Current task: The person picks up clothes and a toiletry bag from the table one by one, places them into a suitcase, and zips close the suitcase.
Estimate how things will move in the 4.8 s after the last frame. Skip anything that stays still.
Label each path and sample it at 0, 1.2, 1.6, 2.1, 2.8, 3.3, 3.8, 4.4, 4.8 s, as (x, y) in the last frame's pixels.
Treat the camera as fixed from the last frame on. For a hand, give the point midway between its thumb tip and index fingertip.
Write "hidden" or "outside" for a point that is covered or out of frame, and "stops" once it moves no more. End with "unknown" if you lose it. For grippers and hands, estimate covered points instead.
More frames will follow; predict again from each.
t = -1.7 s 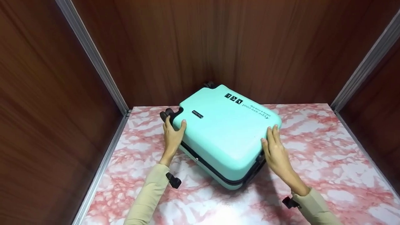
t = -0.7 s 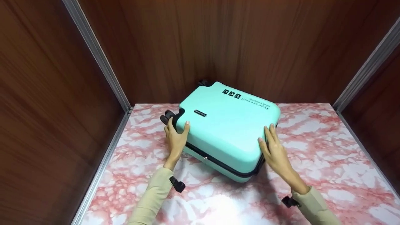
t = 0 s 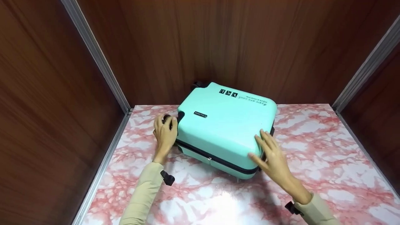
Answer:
mint green hard-shell suitcase: (225, 129) (223, 122) (225, 122) (226, 120) (225, 120) (225, 121) (223, 122) stops
left hand: (177, 116) (186, 123) (188, 125) (190, 128) (192, 135) (192, 138) (197, 145) (203, 152) (215, 155)
right hand: (256, 142) (266, 139) (267, 139) (271, 136) (265, 136) (256, 141) (255, 137) (253, 140) (257, 135)

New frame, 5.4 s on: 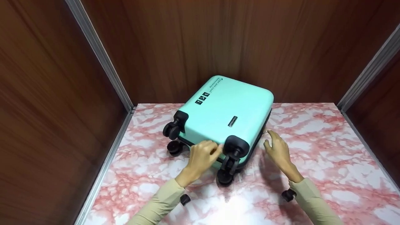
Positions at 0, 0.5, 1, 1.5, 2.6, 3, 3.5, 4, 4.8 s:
left hand: (221, 148) (226, 139) (226, 140) (226, 140) (226, 140) (226, 140) (234, 140) stops
right hand: (270, 133) (266, 132) (265, 135) (265, 140) (263, 156) (258, 153) (262, 147) (267, 149) (263, 156)

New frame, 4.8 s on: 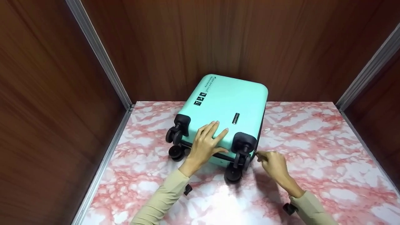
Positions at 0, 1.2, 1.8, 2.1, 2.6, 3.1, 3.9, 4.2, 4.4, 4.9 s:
left hand: (231, 139) (241, 135) (245, 133) stops
right hand: (262, 155) (267, 143) (275, 145) (276, 147) (277, 158) (273, 157) (269, 162) (267, 162) (260, 163) (258, 163)

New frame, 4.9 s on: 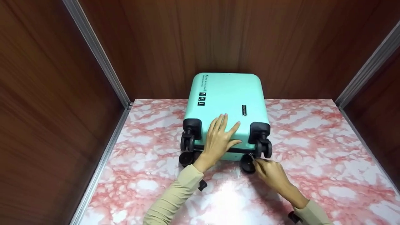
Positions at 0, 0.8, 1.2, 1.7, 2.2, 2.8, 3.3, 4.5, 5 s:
left hand: (243, 130) (248, 129) (247, 129) (248, 130) (247, 129) (238, 146) (230, 154) (239, 156) (238, 155)
right hand: (257, 161) (255, 160) (249, 162) (241, 161) (242, 163) (244, 164) (243, 164) (242, 164) (243, 151)

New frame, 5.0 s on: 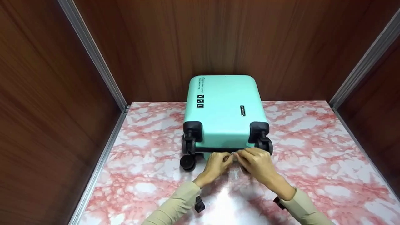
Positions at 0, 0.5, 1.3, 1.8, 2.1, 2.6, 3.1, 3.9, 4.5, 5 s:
left hand: (235, 156) (236, 156) (232, 156) (225, 156) (220, 155) (212, 155) (206, 154) (197, 157) (198, 157) (201, 155)
right hand: (239, 152) (241, 129) (239, 129) (239, 129) (239, 129) (239, 129) (239, 129) (240, 129) (241, 129) (245, 132)

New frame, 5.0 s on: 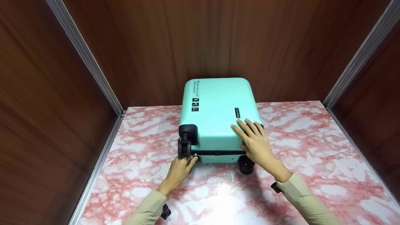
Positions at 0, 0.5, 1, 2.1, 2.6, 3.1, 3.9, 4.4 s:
left hand: (197, 158) (195, 152) (194, 153) (196, 156) (211, 157) (195, 157) (192, 158) (194, 148)
right hand: (240, 134) (248, 133) (248, 133) (240, 133) (237, 132) (237, 132) (242, 133) (248, 132)

